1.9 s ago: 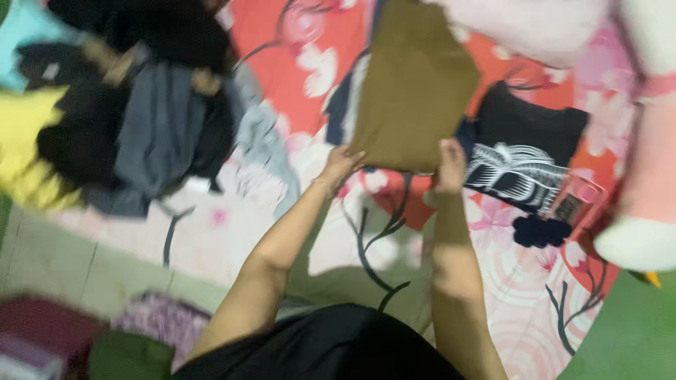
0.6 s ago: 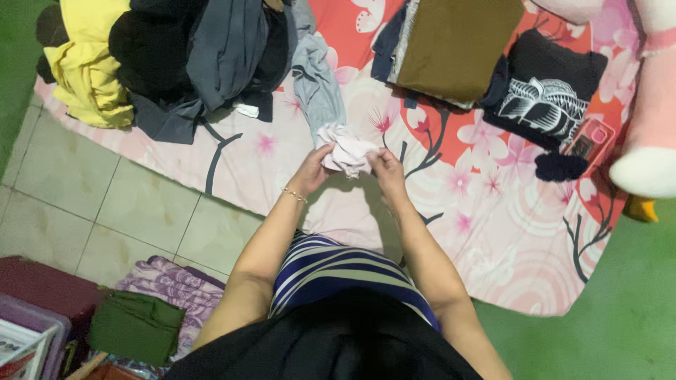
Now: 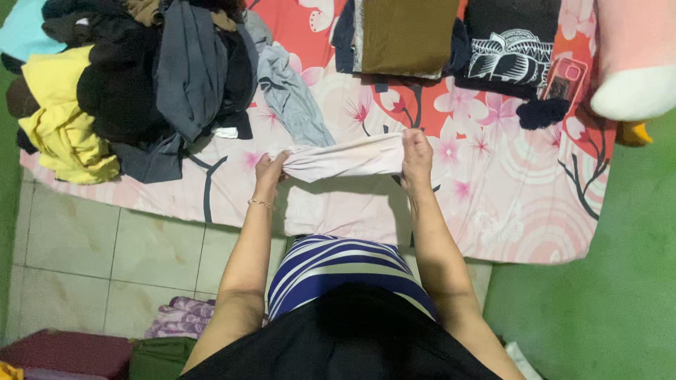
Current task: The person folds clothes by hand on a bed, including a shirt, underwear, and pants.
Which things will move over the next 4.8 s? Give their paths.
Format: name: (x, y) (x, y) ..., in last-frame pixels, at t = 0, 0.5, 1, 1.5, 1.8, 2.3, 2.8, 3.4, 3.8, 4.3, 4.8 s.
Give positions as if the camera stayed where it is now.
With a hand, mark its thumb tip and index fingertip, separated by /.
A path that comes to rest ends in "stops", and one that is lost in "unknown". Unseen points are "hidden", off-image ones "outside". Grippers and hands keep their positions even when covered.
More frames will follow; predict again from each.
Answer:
pale pink-white underwear: (344, 158) (375, 159) (420, 172) (391, 183) (321, 193) (295, 187) stops
light gray-blue underwear: (292, 100) (292, 100) (292, 100) (292, 100) (292, 100) (292, 100) (354, 132) (411, 187) (432, 142) (433, 134) (444, 116)
left hand: (289, 153)/(283, 152) (376, 172)/(380, 154) (355, 151)/(352, 149) (362, 172)/(353, 170) (285, 160)/(263, 150) (323, 152)/(310, 154) (399, 165)/(392, 161) (417, 170)/(414, 164) (377, 113)/(366, 117) (373, 114)/(367, 108) (365, 151)/(373, 142)
right hand: (408, 132)/(403, 136) (381, 150)/(384, 146) (482, 168)/(484, 167) (423, 171)/(425, 171) (384, 194)/(384, 189) (385, 182)/(385, 178) (407, 159)/(405, 147) (460, 174)/(462, 171) (553, 149)/(556, 152) (521, 132)/(525, 128) (519, 162)/(519, 155)

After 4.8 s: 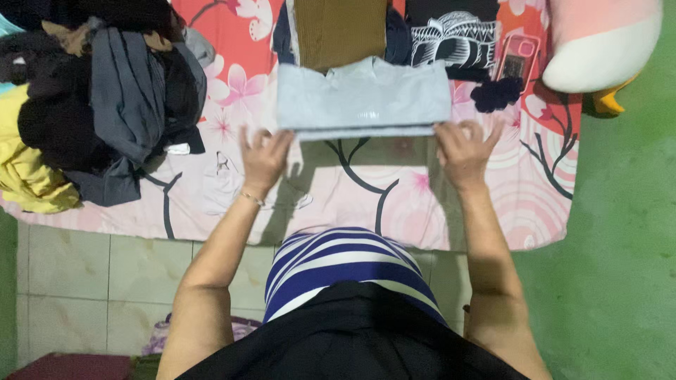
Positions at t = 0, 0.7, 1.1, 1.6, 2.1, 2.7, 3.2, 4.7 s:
light gray-blue underwear: (362, 100) (346, 176) (347, 160) (345, 156) (345, 156) (352, 181) (352, 186) (357, 178)
left hand: (286, 144)/(290, 135) (295, 212)/(294, 209) (295, 150)/(296, 144) (334, 164)/(330, 142) (311, 194)/(302, 163) (283, 180)/(285, 183) (293, 182)/(288, 182) (348, 179)/(347, 170)
right hand: (439, 138)/(437, 131) (400, 202)/(401, 203) (396, 144)/(395, 138) (356, 156)/(359, 143) (374, 183)/(380, 157) (428, 181)/(422, 170) (338, 185)/(334, 180) (380, 178)/(390, 173)

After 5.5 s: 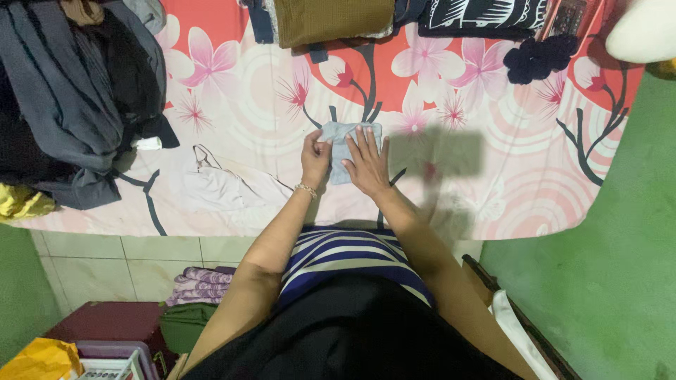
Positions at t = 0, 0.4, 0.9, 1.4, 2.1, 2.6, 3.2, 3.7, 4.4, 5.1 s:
pale pink-white underwear: (227, 188) (227, 188) (227, 188) (227, 188) (227, 188) (227, 188) (227, 188) (235, 178) (329, 164) (359, 174)
light gray-blue underwear: (349, 151) (350, 152) (354, 150) (357, 151) (360, 159) (408, 148) (526, 137) (550, 140) stops
left hand: (330, 142)/(322, 132) (329, 133)/(325, 134) (355, 187)/(355, 150) (334, 175)/(346, 159) (345, 169)/(339, 160) (361, 178)/(363, 175) (287, 183)/(271, 176) (264, 184)/(263, 182) (316, 178)/(307, 165) (259, 149)/(261, 143)
right hand: (345, 163)/(350, 136) (349, 156)/(359, 128) (359, 161)/(368, 132) (375, 176)/(372, 155) (375, 165)/(380, 157) (416, 154)/(416, 143) (543, 154)/(560, 166) (388, 163)/(387, 150) (362, 150)/(361, 148) (486, 138)/(471, 150)

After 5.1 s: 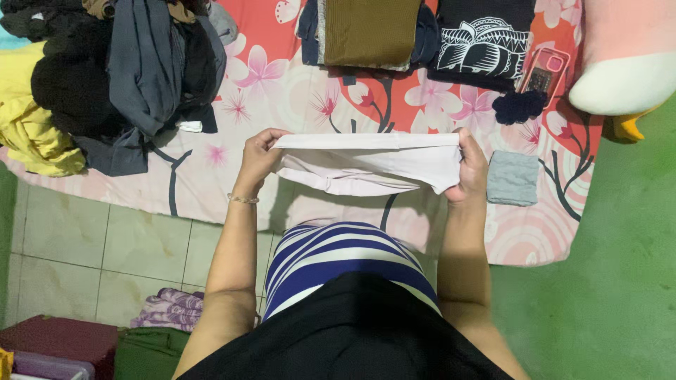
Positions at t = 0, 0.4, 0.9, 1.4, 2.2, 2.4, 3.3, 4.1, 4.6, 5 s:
pale pink-white underwear: (368, 164) (359, 166) (337, 180) (334, 173) (340, 181) (345, 182) (376, 156) (370, 156) (367, 147) (374, 133)
left hand: (285, 144)/(287, 140) (251, 131)/(267, 131) (337, 152)/(344, 156) (251, 134)/(259, 139) (275, 144)/(275, 149) (290, 151)/(288, 151) (282, 148)/(298, 148) (325, 135)/(345, 138) (278, 154)/(271, 145) (279, 123)/(273, 126)
right hand: (465, 132)/(455, 141) (461, 141)/(449, 153) (353, 172)/(346, 161) (398, 169)/(398, 172) (402, 186)/(399, 195) (401, 183)/(398, 192) (473, 138)/(459, 135) (405, 157)/(388, 140) (453, 171)/(458, 158) (470, 146)/(477, 136)

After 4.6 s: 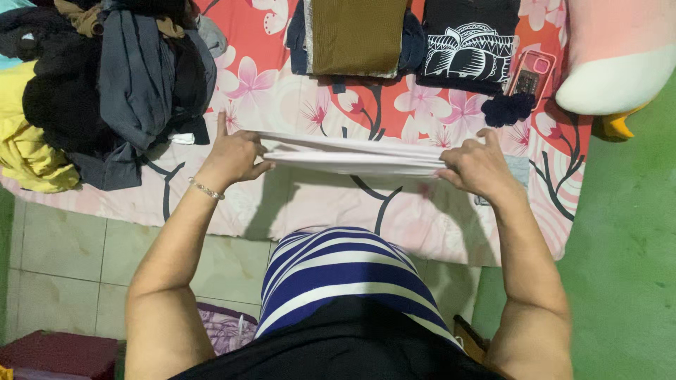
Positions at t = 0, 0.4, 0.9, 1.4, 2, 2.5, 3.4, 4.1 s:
pale pink-white underwear: (354, 155) (358, 142) (364, 141) (369, 79) (366, 154) (356, 135) (346, 186) (346, 173)
left hand: (267, 165)/(261, 156) (266, 135)/(261, 137) (268, 143)/(256, 137) (266, 122)/(251, 114) (274, 132)/(263, 131) (277, 167)/(280, 160) (273, 199)/(270, 196) (283, 157)/(281, 155)
right hand: (437, 176)/(443, 163) (453, 151)/(460, 142) (465, 138)/(471, 135) (495, 133)/(499, 129) (468, 140)/(475, 140) (438, 172)/(438, 166) (420, 202)/(422, 203) (406, 153)/(408, 156)

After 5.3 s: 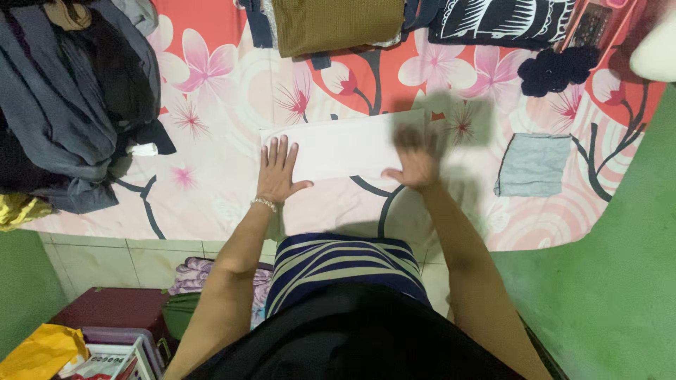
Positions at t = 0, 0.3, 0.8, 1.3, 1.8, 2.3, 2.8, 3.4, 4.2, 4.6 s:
pale pink-white underwear: (346, 146) (345, 147) (346, 150) (351, 205) (355, 175) (350, 178) (356, 175) (374, 175) (343, 174) (343, 176)
left hand: (309, 179)/(292, 144) (295, 175)/(299, 156) (287, 179)/(291, 152) (280, 211)/(287, 198) (282, 167)/(280, 173) (282, 167)/(288, 170) (327, 183)/(332, 170) (361, 200)/(362, 170) (329, 171)/(333, 175) (330, 182)/(329, 184)
right hand: (385, 167)/(399, 129) (402, 157)/(396, 138) (409, 165)/(399, 140) (435, 200)/(423, 188) (424, 163)/(430, 151) (322, 175)/(317, 165) (354, 171)/(348, 163) (410, 173)/(426, 162) (360, 177)/(363, 162) (352, 189)/(349, 175)

